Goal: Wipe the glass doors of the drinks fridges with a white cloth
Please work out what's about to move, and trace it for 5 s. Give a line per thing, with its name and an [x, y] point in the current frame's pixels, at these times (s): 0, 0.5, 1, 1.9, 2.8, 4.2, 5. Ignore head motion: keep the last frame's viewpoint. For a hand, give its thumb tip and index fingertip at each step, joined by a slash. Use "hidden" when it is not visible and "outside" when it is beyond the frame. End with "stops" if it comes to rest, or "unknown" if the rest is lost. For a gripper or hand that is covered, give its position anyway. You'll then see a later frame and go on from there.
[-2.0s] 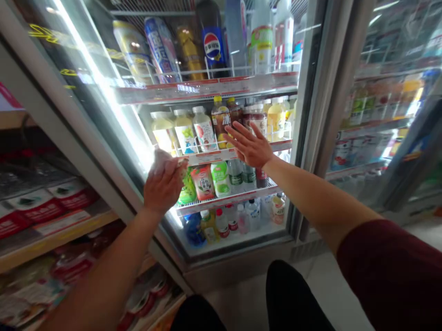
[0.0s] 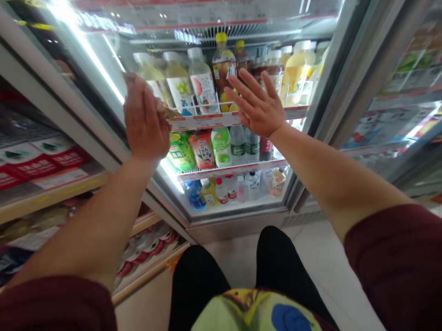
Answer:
white cloth: [146, 96] [156, 96] [170, 100] [187, 91] [154, 85] [116, 89] [169, 111]
left hand: [172, 128]/[161, 104] [180, 128]/[168, 104] [192, 129]/[183, 103] [204, 122]/[199, 94] [178, 118]/[165, 87] [146, 115]/[121, 86] [180, 129]/[169, 103]
right hand: [241, 111]/[225, 90] [243, 110]/[224, 89] [243, 111]/[223, 90] [243, 110]/[224, 90] [242, 111]/[225, 91] [241, 112]/[227, 90] [231, 112]/[220, 87]

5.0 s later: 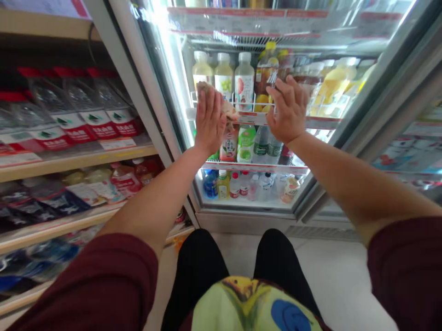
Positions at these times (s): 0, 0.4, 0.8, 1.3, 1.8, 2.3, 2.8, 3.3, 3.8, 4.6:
white cloth: [218, 102] [224, 102] [267, 69] [240, 89] [241, 75] [245, 19] [229, 22] [192, 33] [276, 13] [331, 68]
left hand: [222, 118]/[218, 95] [207, 109]/[192, 78] [207, 113]/[195, 87] [210, 115]/[196, 92] stops
right hand: [270, 111]/[264, 89] [219, 122]/[205, 99] [252, 102]/[242, 75] [230, 105]/[221, 82] [237, 98]/[219, 69] [224, 63]/[213, 29] [207, 30]/outside [186, 38]/outside [250, 8]/outside [302, 92]/[313, 55]

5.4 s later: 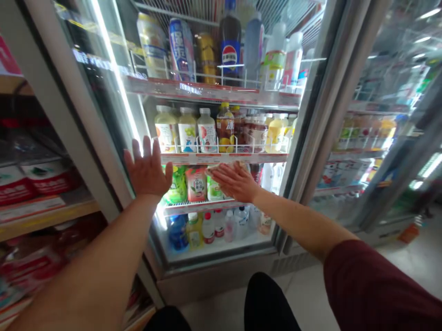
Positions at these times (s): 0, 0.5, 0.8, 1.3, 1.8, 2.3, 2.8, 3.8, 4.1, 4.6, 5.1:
white cloth: [227, 172] [200, 170] [192, 172] [193, 179] [192, 170] [196, 178] [212, 172] [228, 160] [232, 180] [223, 153] [224, 167]
left hand: [173, 164]/[155, 141] [173, 165]/[155, 140] [176, 172]/[158, 149] [202, 187]/[198, 170] [200, 176]/[185, 157] [202, 182]/[196, 164] [216, 174]/[209, 155] [234, 165]/[245, 155] [241, 181]/[251, 173] [235, 163]/[249, 155] [234, 175]/[246, 164]
right hand: [225, 182]/[215, 171] [196, 188]/[182, 173] [181, 185]/[174, 169] [257, 175]/[252, 162] [261, 181]/[258, 169] stops

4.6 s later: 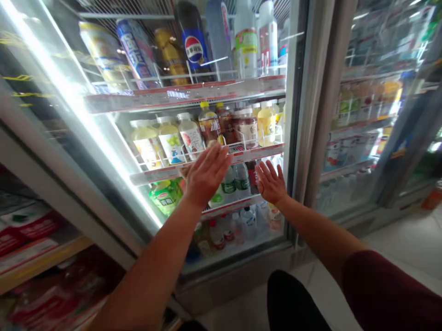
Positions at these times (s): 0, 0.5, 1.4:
white cloth: [205, 163] [213, 175] [171, 207]
left hand: [222, 170]/[234, 159] [225, 181]/[235, 167] [183, 201]/[185, 190]

